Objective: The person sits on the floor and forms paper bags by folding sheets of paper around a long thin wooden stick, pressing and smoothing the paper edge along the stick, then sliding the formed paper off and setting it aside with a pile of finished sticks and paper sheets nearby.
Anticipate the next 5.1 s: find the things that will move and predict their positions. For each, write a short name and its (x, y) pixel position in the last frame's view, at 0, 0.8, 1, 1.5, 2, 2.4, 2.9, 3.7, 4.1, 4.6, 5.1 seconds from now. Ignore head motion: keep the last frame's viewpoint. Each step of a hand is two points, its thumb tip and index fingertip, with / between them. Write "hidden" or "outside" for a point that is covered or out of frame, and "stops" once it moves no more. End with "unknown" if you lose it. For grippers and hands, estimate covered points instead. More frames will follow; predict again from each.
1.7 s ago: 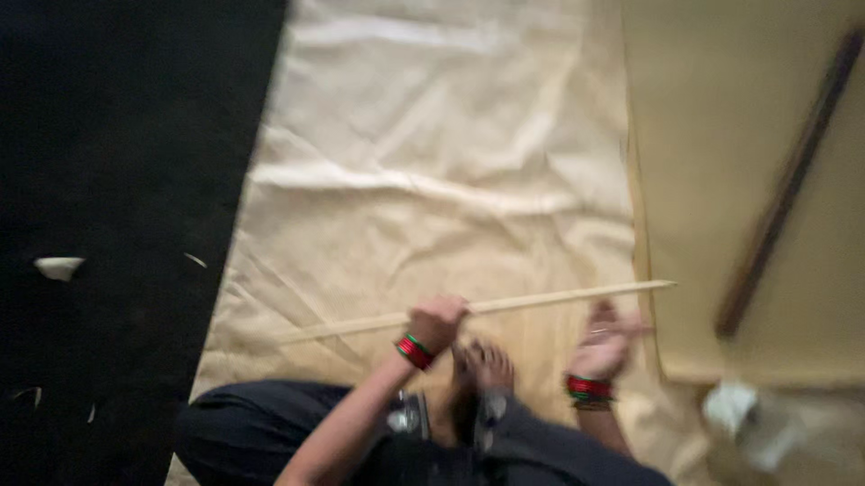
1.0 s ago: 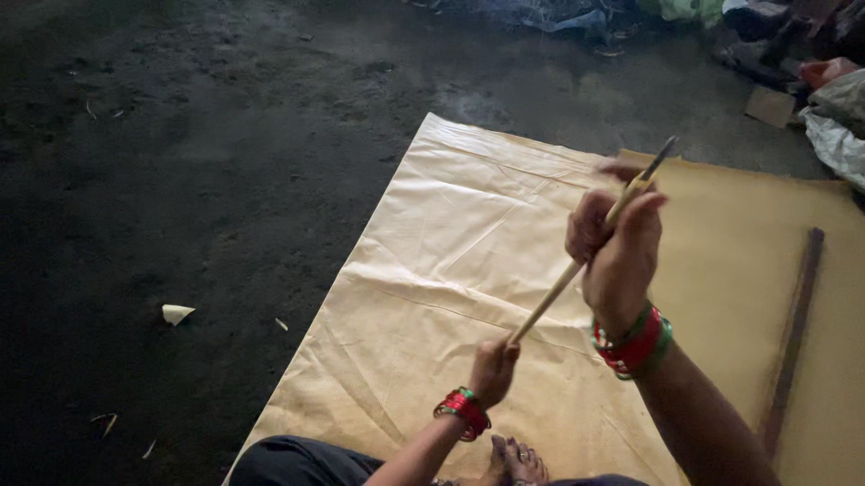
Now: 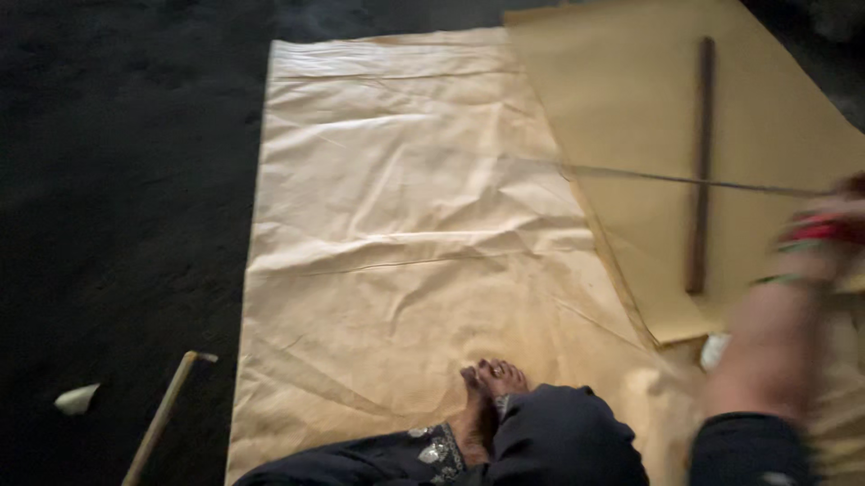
rolled paper tube: (153, 432) (642, 475) (766, 485) outside hidden hidden hidden hidden hidden hidden hidden
thin metal rod: (583, 184) (533, 204) (533, 204) (533, 204) (533, 204) (533, 204) (533, 204) (533, 204) (533, 204) (533, 204) (640, 339)
large tan paper sheet: (676, 155) (676, 155) (676, 155) (676, 155) (676, 155) (717, 200) (721, 162) (671, 167) (481, 223) (490, 290) (509, 289)
dark wooden bar: (701, 166) (701, 166) (701, 166) (701, 166) (701, 166) (701, 166) (701, 166) (733, 134) (697, 134) (677, 125) (677, 125)
left hand: (286, 456)/(276, 457) (460, 333)/(461, 304) (436, 358)/(440, 332) (398, 362)/(401, 342) (452, 344)/(455, 332) (533, 318)/(539, 313) (675, 294)/(655, 303) (535, 254)/(540, 264) (343, 291)/(350, 298) (411, 446)/(430, 413) (485, 414)/(489, 370)

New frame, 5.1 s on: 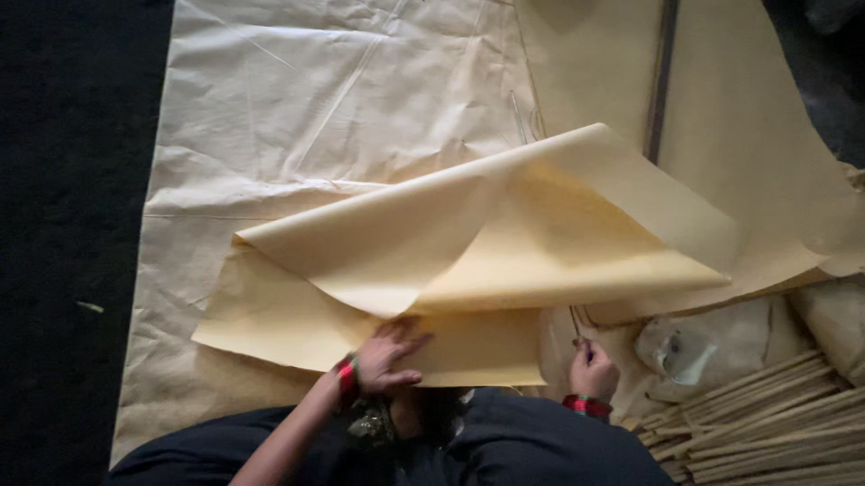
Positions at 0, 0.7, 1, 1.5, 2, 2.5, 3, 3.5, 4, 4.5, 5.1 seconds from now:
thin metal rod: (574, 321) (561, 122) (572, 132) (603, 159) (716, 176) (636, 145) (569, 120) (550, 147) (523, 201) (467, 212) (442, 173)
large tan paper sheet: (453, 257) (424, 115) (461, 66) (462, 71) (486, 98) (475, 198) (478, 158) (532, 131) (537, 112) (513, 129) (431, 170)
left hand: (414, 377)/(424, 334) (377, 79)/(309, 36) (438, 77)/(403, 50) outside outside (359, 60)/(345, 43) (314, 126)/(358, 147) (453, 139)/(484, 157) (435, 97)/(453, 96) (363, 14)/(381, 15) (265, 47)/(276, 27)
right hand: (584, 337)/(582, 336) (565, 151)/(571, 156) (554, 118)/(559, 124) (539, 289)/(544, 288) (406, 360)/(405, 343) (512, 357)/(519, 348) (647, 329)/(641, 315) (592, 329)/(586, 333) (581, 344)/(577, 349) (580, 335)/(579, 336) (575, 237)/(585, 239)

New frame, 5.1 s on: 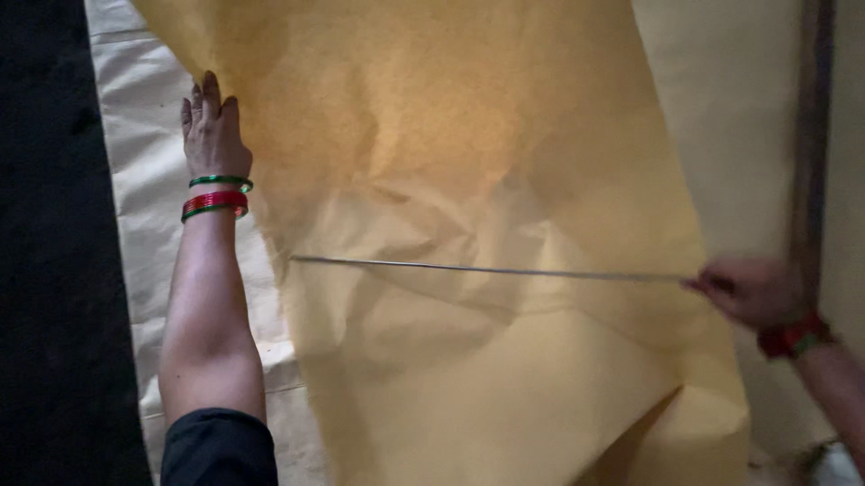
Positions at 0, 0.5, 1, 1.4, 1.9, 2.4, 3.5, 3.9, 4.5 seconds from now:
thin metal rod: (493, 270) (466, 238) (478, 227) (478, 227) (417, 258) (425, 265) hidden hidden (451, 328)
large tan paper sheet: (473, 229) (478, 234) (482, 245) (484, 271) (417, 281) (423, 276) (426, 259) (443, 202) (459, 193)
left hand: (229, 122)/(235, 91) (404, 423)/(414, 391) outside outside/(427, 474) outside outside (286, 198)/(291, 182) (442, 147)/(450, 133) (387, 283)/(389, 250)
right hand: (689, 284)/(703, 282) (658, 210)/(650, 198) (689, 270)/(681, 244) (690, 260)/(683, 232) (602, 262)/(588, 253) (600, 248)/(591, 239) (591, 319)/(592, 310) (595, 368)/(615, 349) (529, 365)/(554, 321)

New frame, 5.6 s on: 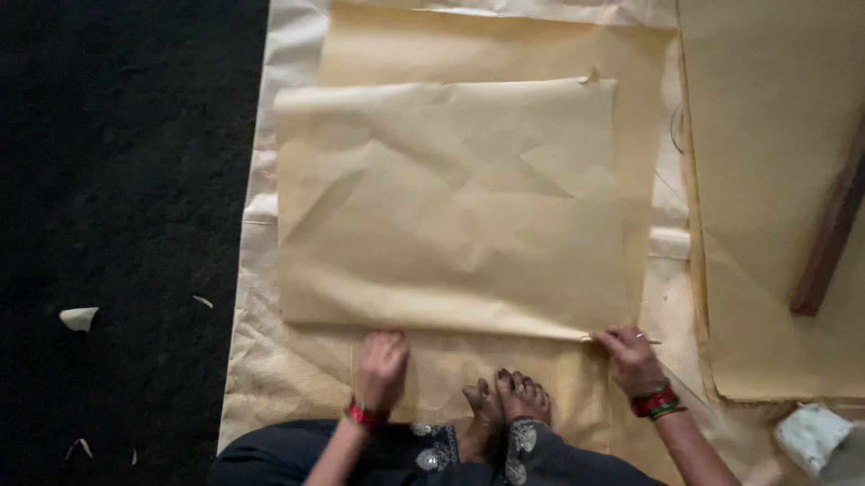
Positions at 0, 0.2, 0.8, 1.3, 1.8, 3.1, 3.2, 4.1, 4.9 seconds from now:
thin metal rod: (466, 333) hidden hidden hidden (473, 305) (473, 305) (472, 308) (452, 313) (453, 315)
large tan paper sheet: (459, 196) (459, 197) (483, 185) (487, 183) (483, 184) (487, 193) (494, 195) (465, 204) (462, 211)
left hand: (403, 349)/(404, 343) (409, 372)/(406, 345) (425, 308)/(423, 282) (418, 304)/(409, 279) (451, 301)/(445, 282) (374, 296)/(355, 289) (374, 297)/(356, 289) (429, 309)/(425, 299) (426, 313)/(412, 304)
right hand: (606, 347)/(595, 331) (619, 312)/(622, 297) (638, 229)/(644, 232) (644, 215)/(662, 207) (471, 309)/(472, 301) (604, 322)/(625, 323) (601, 324)/(625, 323) (489, 316)/(491, 307) (496, 314)/(507, 316)

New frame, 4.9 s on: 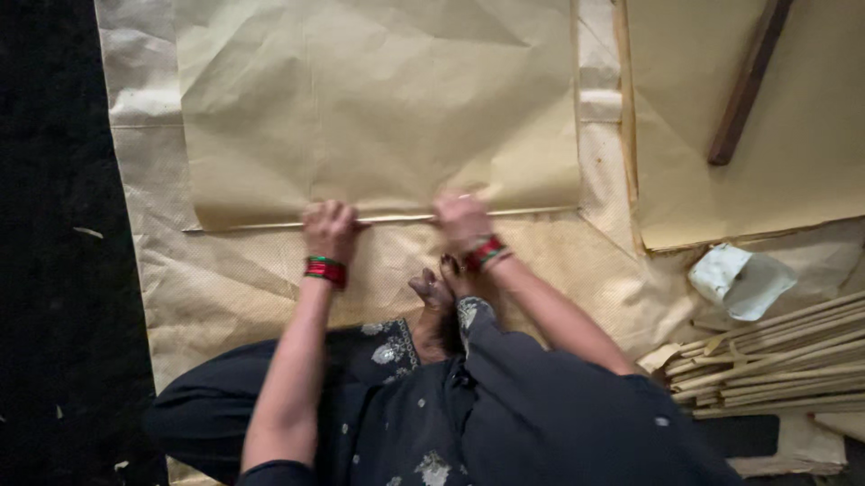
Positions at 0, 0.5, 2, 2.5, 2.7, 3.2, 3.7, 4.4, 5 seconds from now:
thin metal rod: (389, 219) (387, 217) (391, 219) (396, 218) (401, 213) (411, 210) (406, 198) (409, 227) (421, 185)
large tan paper sheet: (383, 101) (395, 100) (381, 109) (388, 107) (392, 109) (405, 109) (403, 120) (396, 134) (407, 105)
left hand: (362, 221)/(345, 214) (270, 221)/(237, 218) (296, 224)/(283, 223) (277, 221)/(269, 217) (279, 219)/(276, 216) (316, 213)/(265, 203) (318, 182)/(282, 161) (390, 233)/(387, 227) (399, 193)/(394, 184)
right hand: (433, 211)/(445, 210) (514, 214)/(535, 210) (510, 214)/(519, 206) (526, 212)/(533, 200) (533, 212)/(536, 208) (491, 211)/(534, 183) (488, 178)/(537, 155) (448, 209)/(473, 170) (451, 146)/(480, 106)

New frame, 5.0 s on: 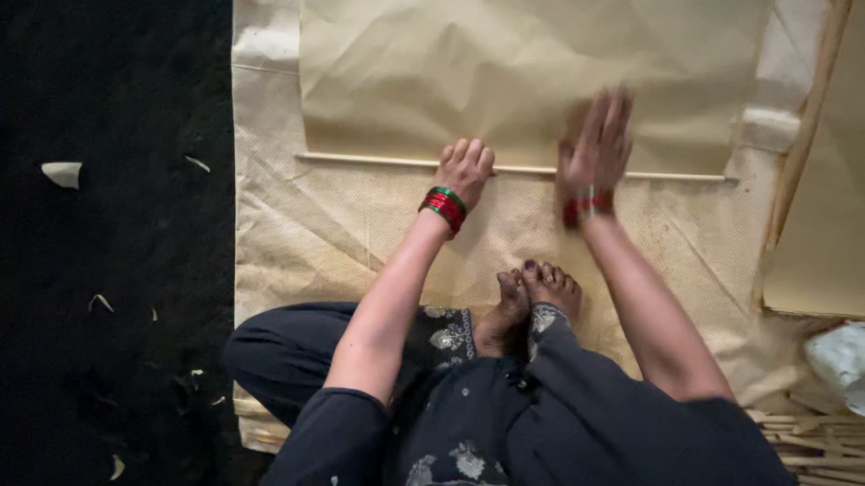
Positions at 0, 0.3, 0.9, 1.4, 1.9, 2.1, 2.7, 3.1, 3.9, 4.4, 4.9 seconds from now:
thin metal rod: (518, 169) (517, 219) (517, 170) (498, 225) (522, 215) (518, 225) (513, 178) (499, 237) (526, 222) (509, 252) (512, 212)
large tan paper sheet: (524, 78) (529, 108) (523, 88) (498, 135) (531, 121) (523, 127) (522, 111) (505, 176) (525, 184) (516, 227) (517, 201)
left hand: (491, 172)/(488, 161) (493, 219)/(486, 211) (489, 175)/(484, 166) (490, 229)/(477, 219) (516, 210)/(505, 195) (513, 228)/(495, 214) (468, 186)/(463, 173) (476, 242)/(461, 232) (490, 226)/(482, 214) (491, 254)/(478, 239) (499, 211)/(486, 199)
right hand: (563, 133)/(609, 93) (564, 215)/(607, 180) (577, 134)/(628, 94) (556, 191)/(588, 153) (572, 207)/(606, 164) (574, 207)/(608, 168) (581, 128)/(623, 84) (568, 195)/(599, 157) (591, 167)/(630, 127) (577, 227)/(611, 188) (585, 163)/(624, 110)

